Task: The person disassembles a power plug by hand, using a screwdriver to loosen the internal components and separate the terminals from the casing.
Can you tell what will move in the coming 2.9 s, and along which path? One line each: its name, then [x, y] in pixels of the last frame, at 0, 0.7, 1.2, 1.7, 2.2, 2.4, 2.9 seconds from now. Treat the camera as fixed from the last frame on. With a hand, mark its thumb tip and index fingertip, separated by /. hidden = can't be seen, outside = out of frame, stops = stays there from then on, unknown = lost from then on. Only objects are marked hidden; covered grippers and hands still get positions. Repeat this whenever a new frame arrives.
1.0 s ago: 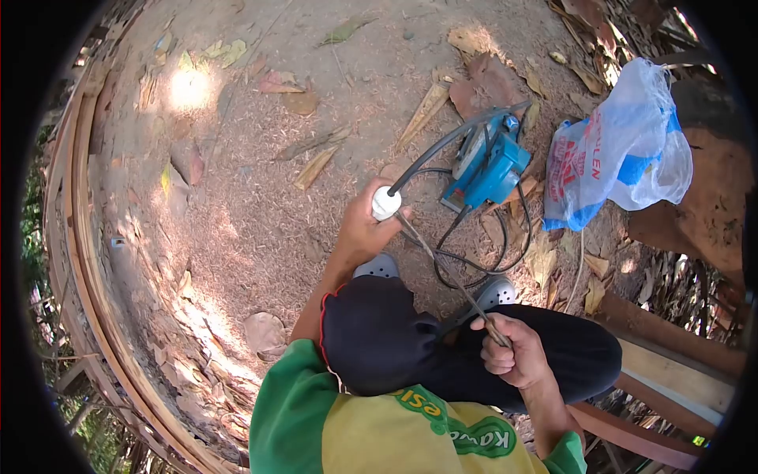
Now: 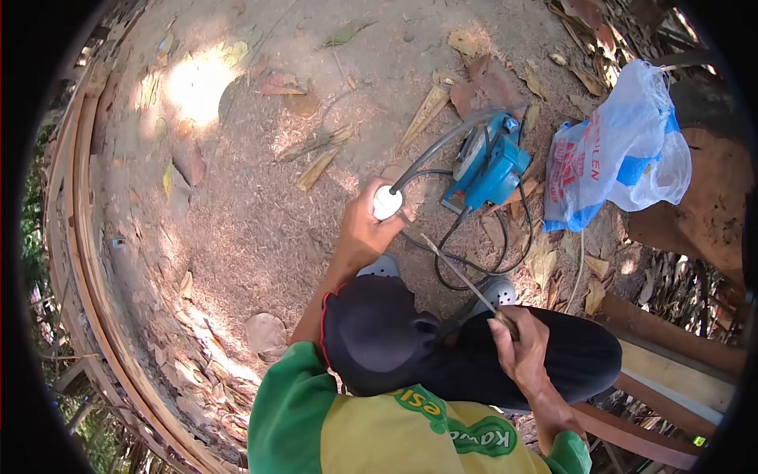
white power plug: [387, 203] [387, 203] [385, 203] [382, 198] [396, 166] [361, 158] [387, 183]
long screwdriver: [469, 286] [460, 275] [461, 277] [462, 271] [501, 269] [624, 320] [707, 193]
left hand: [410, 210]/[394, 197] [409, 211]/[392, 198] [408, 212]/[392, 194] [406, 206]/[393, 192] [421, 176]/[405, 171] [381, 158]/[372, 163] [386, 175]/[399, 183]
right hand: [494, 318]/[502, 312] [493, 319]/[498, 305] [498, 316]/[490, 314] [508, 310]/[489, 302] [551, 316]/[529, 308] [630, 326]/[633, 315] [728, 188]/[724, 189]

